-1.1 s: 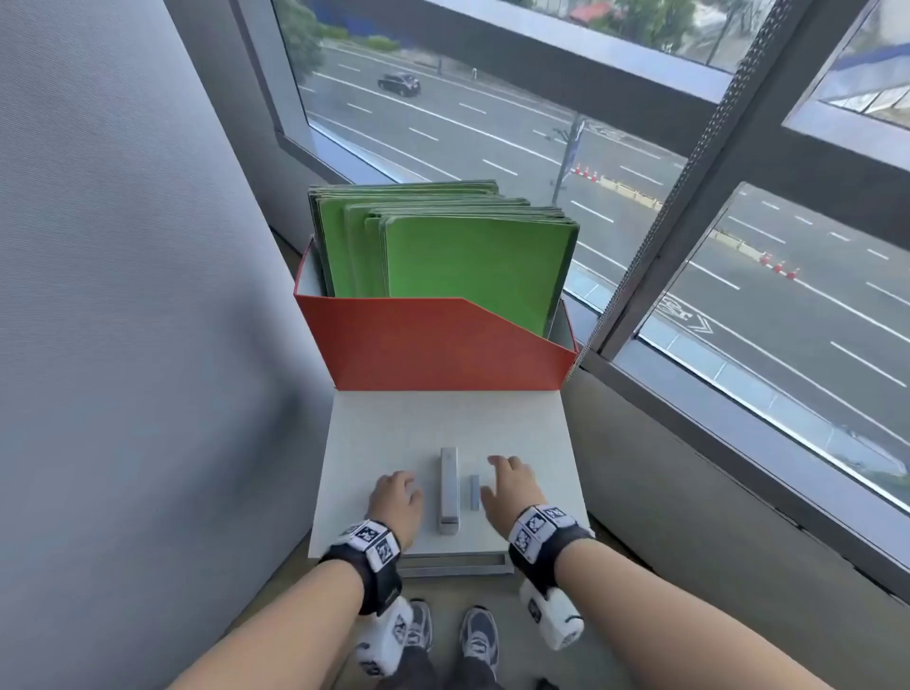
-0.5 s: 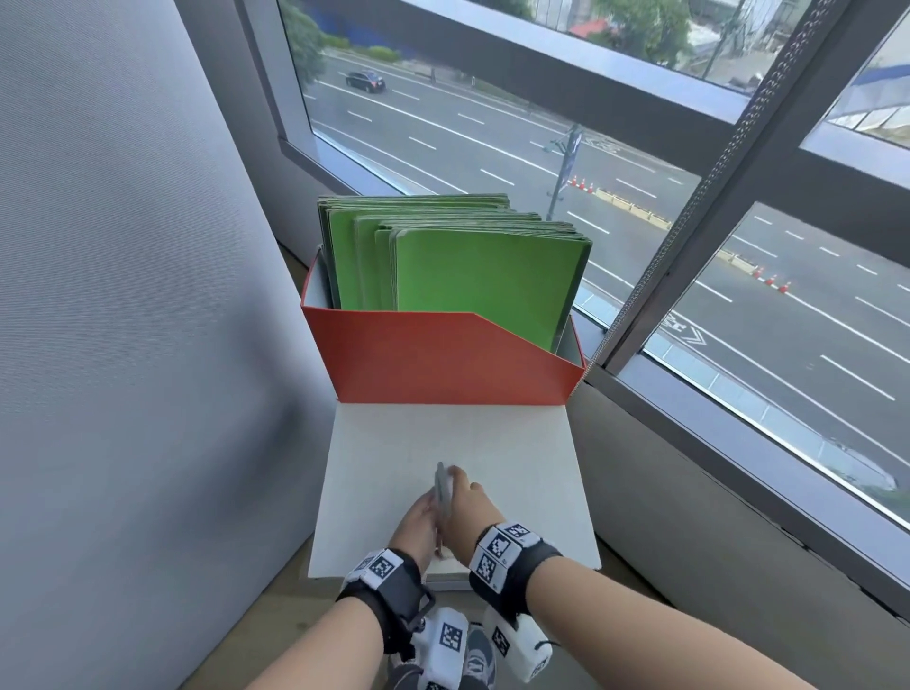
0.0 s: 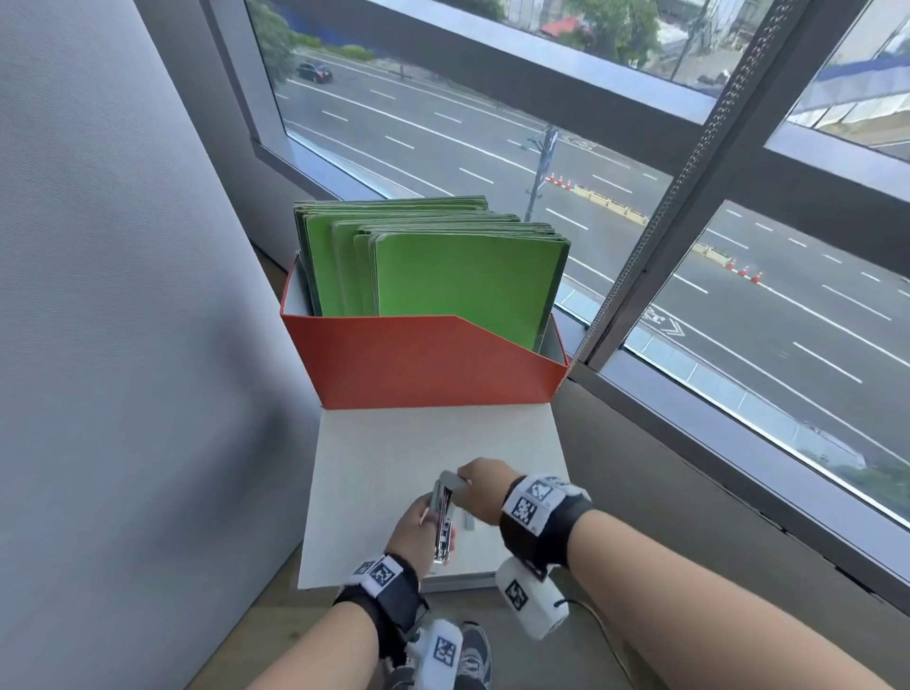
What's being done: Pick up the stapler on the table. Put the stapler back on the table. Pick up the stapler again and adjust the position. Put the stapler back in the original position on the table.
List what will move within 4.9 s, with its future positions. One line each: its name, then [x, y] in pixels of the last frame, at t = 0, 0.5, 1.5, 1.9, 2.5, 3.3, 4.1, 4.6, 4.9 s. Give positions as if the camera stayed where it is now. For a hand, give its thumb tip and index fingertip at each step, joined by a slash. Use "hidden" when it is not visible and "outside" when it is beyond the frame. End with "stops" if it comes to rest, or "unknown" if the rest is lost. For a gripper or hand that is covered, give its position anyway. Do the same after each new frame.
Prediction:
light grey stapler: [444, 518] [448, 496] [444, 494] [451, 490] [449, 490] [451, 481] [460, 497] stops
strip of metal staples: [468, 521] [468, 521] [473, 482] [457, 481] [454, 480] hidden hidden hidden hidden
left hand: [435, 514]/[450, 497] [429, 531]/[452, 502] [436, 513]/[447, 491] [443, 509]/[460, 488] [445, 504]/[461, 487] [449, 493]/[460, 475] [454, 517]/[471, 500] [446, 523]/[464, 502] [445, 513]/[462, 493]
right hand: [453, 480]/[469, 498] [455, 420]/[461, 417] [484, 479]/[483, 475] [467, 482]/[464, 476] [463, 479]/[460, 473] [460, 501]/[453, 493] [473, 405]/[483, 407] [460, 403]/[458, 411] [464, 431]/[460, 424]

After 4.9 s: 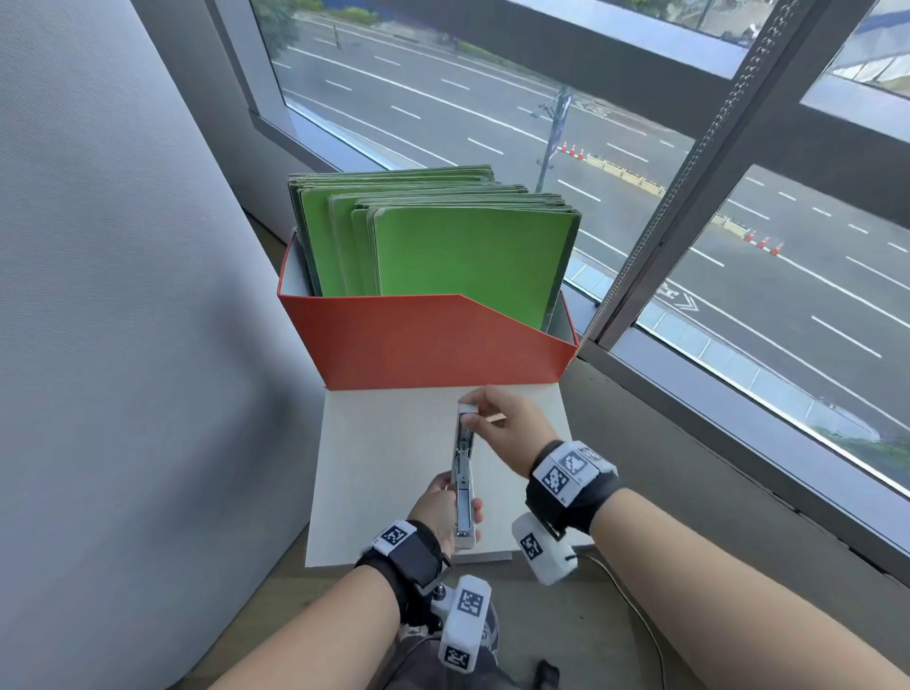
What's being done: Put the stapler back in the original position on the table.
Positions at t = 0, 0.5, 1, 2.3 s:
light grey stapler: [464, 485] [465, 480] [464, 485] [531, 416]
left hand: [450, 496]/[468, 476] [461, 447]/[485, 470] [475, 471]/[475, 469] [540, 418]/[540, 414]
right hand: [468, 414]/[464, 407] [470, 517]/[462, 501] [470, 506]/[470, 509] [540, 434]/[525, 423]

